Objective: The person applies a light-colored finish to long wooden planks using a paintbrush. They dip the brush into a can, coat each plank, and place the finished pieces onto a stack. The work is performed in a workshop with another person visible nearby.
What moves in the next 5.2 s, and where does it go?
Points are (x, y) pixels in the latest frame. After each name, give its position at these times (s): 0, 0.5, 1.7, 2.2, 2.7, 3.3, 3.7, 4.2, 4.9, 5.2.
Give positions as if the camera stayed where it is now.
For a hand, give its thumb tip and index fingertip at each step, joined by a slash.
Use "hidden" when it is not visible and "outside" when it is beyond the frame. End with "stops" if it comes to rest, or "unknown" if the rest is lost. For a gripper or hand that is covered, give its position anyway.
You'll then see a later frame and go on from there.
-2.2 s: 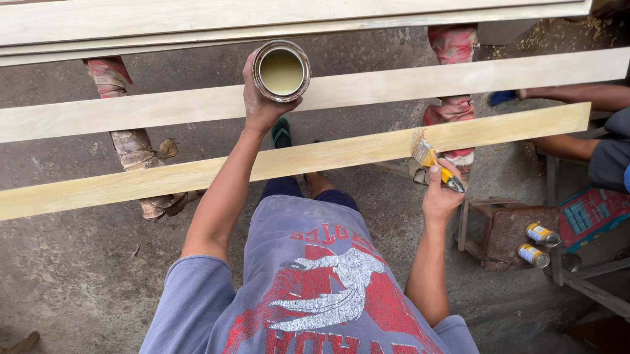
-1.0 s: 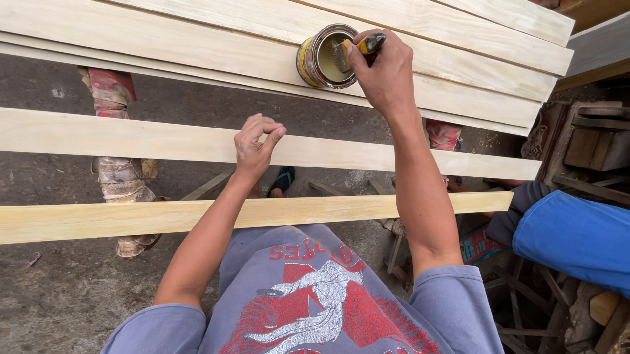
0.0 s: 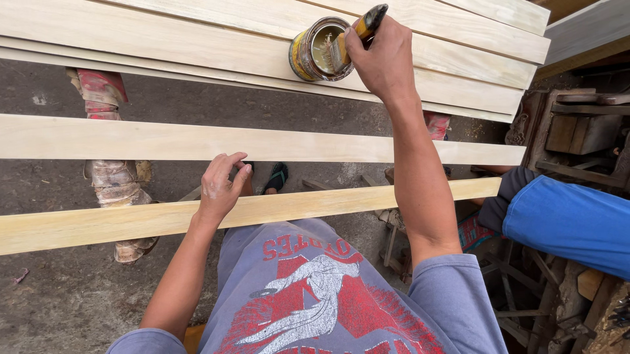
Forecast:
yellow-handled paintbrush: (354, 37) (399, 72) (501, 220) (518, 194) (482, 204) (486, 202) (435, 209) (439, 202) (505, 187) (475, 189)
long yellowish coated plank: (261, 208) (277, 213) (339, 166) (331, 171) (331, 173) (329, 173) (316, 177) (330, 170) (336, 166) (329, 165)
left hand: (249, 167)/(244, 157) (289, 183)/(295, 169) (347, 189)/(349, 181) (344, 191)/(344, 185) (341, 190)/(341, 186) (328, 189)/(329, 186) (320, 194)/(329, 178) (320, 184)/(325, 179) (316, 185)/(319, 182) (315, 180)/(317, 180)
right hand: (353, 30)/(358, 37) (405, 62)/(402, 63) (507, 227)/(501, 222) (522, 199)/(520, 197) (486, 207)/(483, 204) (490, 204)/(490, 203) (435, 211)/(438, 206) (440, 207)/(446, 199) (507, 187)/(511, 186) (475, 192)/(479, 189)

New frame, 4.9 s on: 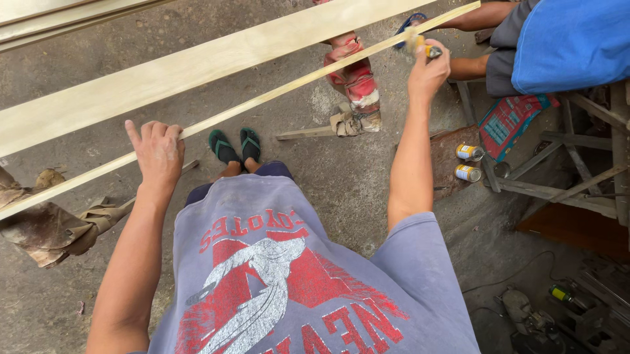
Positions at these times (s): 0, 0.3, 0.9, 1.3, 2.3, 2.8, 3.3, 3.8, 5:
yellow-handled paintbrush: (421, 46) (360, 65) (133, 156) (66, 164) (230, 74) (343, 54) (355, 58) (461, 18) outside
long yellowish coated plank: (231, 112) (214, 115) (99, 159) (77, 159) (147, 113) (209, 107) (220, 111) (218, 122) (55, 190)
left hand: (177, 140)/(177, 136) (164, 134)/(166, 133) (65, 182)/(56, 170) (50, 168)/(57, 166) (49, 168)/(52, 165) (70, 178)/(73, 173) (66, 196)/(66, 189) (51, 197)/(50, 192) (52, 194)/(51, 185)
right hand: (423, 44)/(429, 41) (361, 70)/(365, 64) (139, 162)/(133, 149) (82, 170)/(69, 161) (230, 76)/(236, 63) (345, 55)/(351, 48) (363, 62)/(365, 55) (465, 16)/(473, 12) outside

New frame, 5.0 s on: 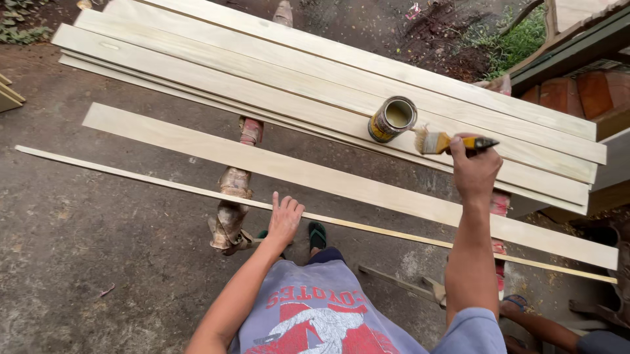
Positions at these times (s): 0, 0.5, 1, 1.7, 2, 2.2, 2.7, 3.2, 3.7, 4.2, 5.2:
yellow-handled paintbrush: (451, 144) (398, 75) (393, 69) (435, 75) (429, 117) (458, 133) (465, 259) outside (399, 323) (304, 233) (77, 147)
long yellowish coated plank: (300, 213) (293, 202) (295, 200) (303, 196) (328, 225) (333, 228) (334, 201) (340, 193) (349, 196) (296, 191) (207, 155)
left hand: (296, 215)/(301, 209) (274, 202)/(279, 194) (273, 199)/(279, 192) (287, 194)/(292, 189) (321, 223)/(327, 217) (342, 231)/(346, 225) (303, 195)/(307, 190) (297, 198)/(300, 195) (232, 208)/(230, 195) (140, 186)/(145, 171) (106, 154)/(101, 145)
right hand: (456, 136)/(457, 137) (397, 66)/(401, 70) (389, 67)/(394, 72) (437, 58)/(443, 69) (423, 121)/(434, 120) (462, 127)/(466, 132) (480, 268)/(475, 263) outside (411, 336)/(408, 328) (313, 237)/(318, 233) (76, 156)/(81, 146)

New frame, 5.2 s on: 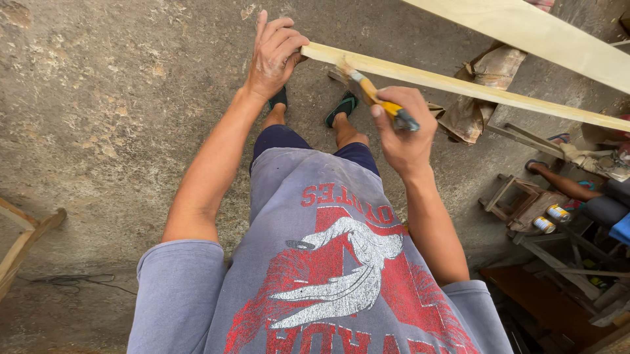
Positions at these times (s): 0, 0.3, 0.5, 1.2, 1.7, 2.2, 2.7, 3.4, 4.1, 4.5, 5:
yellow-handled paintbrush: (374, 93) (325, 79) (328, 80) (421, 104) (540, 135) (558, 152) (588, 155) (568, 163) (460, 124) (546, 168) (503, 242)
long yellowish coated plank: (477, 91) (470, 89) (493, 93) (526, 99) (483, 102) (471, 106) (455, 103) (486, 110) (542, 117) (502, 90) (503, 84)
left hand: (303, 54)/(307, 43) (298, 54)/(300, 43) (296, 53)/(299, 44) (299, 48)/(305, 42) (304, 66)/(308, 61) (329, 87)/(337, 79) (343, 96)/(345, 83) (324, 80)/(334, 72) (342, 58)/(344, 49) (347, 50)/(341, 39) (411, 88)/(413, 68)
right hand: (374, 108)/(383, 94) (326, 99)/(329, 80) (332, 103)/(336, 84) (420, 127)/(431, 113) (543, 153)/(543, 144) (557, 161)/(560, 155) (593, 157)/(587, 157) (568, 165)/(569, 165) (456, 138)/(466, 128) (551, 170)/(549, 169) (510, 243)/(506, 239)

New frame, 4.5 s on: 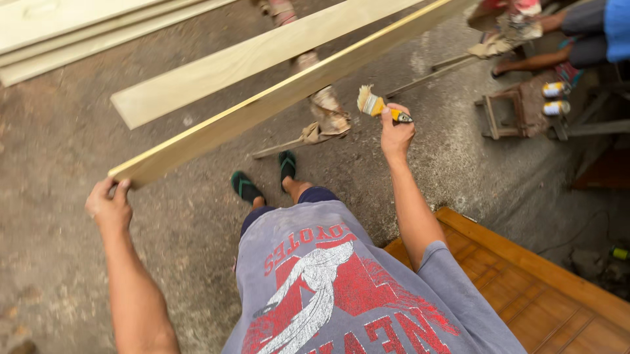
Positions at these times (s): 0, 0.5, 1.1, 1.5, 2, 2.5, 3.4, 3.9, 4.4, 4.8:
yellow-handled paintbrush: (384, 109) (492, 175) (495, 170) (486, 201) (564, 118) (607, 32) (591, 23) outside (606, 57) (451, 22)
long yellowish coated plank: (305, 82) (319, 69) (332, 26) (342, 34) (340, 64) (379, 49) (374, 73) (319, 123) stops
left hand: (128, 178)/(119, 175) (166, 173)/(135, 170) (369, 53)/(363, 58) (358, 37)/(359, 38) (346, 73)/(349, 71) (429, 67)/(429, 44) (447, 72)/(448, 58) (416, 127)/(408, 137) (386, 184)/(385, 191) (346, 210)/(341, 207)
right hand: (387, 109)/(390, 106) (473, 176)/(470, 175) (478, 183)/(472, 181) (483, 209)/(476, 209) (541, 135)/(529, 135) (557, 50)/(545, 51) (558, 40)/(544, 43) (596, 40)/(581, 42) (548, 4)/(535, 6) outside

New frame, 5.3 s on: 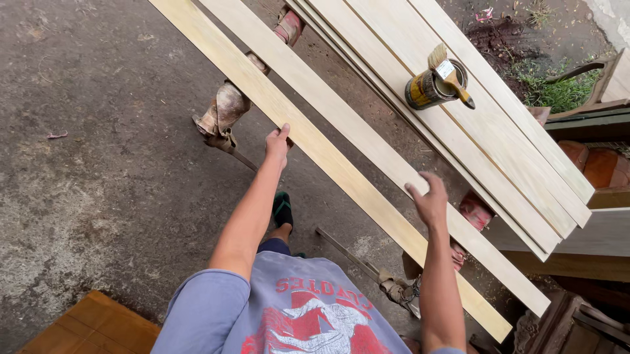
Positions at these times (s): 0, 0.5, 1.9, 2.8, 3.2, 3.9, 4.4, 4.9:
long yellowish coated plank: (305, 136) (280, 131) outside outside outside outside outside hidden
left hand: (287, 119)/(291, 122) (269, 129)/(275, 126) outside outside outside outside outside (42, 110)/(61, 76)
right hand: (408, 185)/(422, 173) (385, 275)/(416, 263) (70, 222)/(33, 190) outside outside outside (204, 170)/(238, 168) (100, 256)/(125, 265)

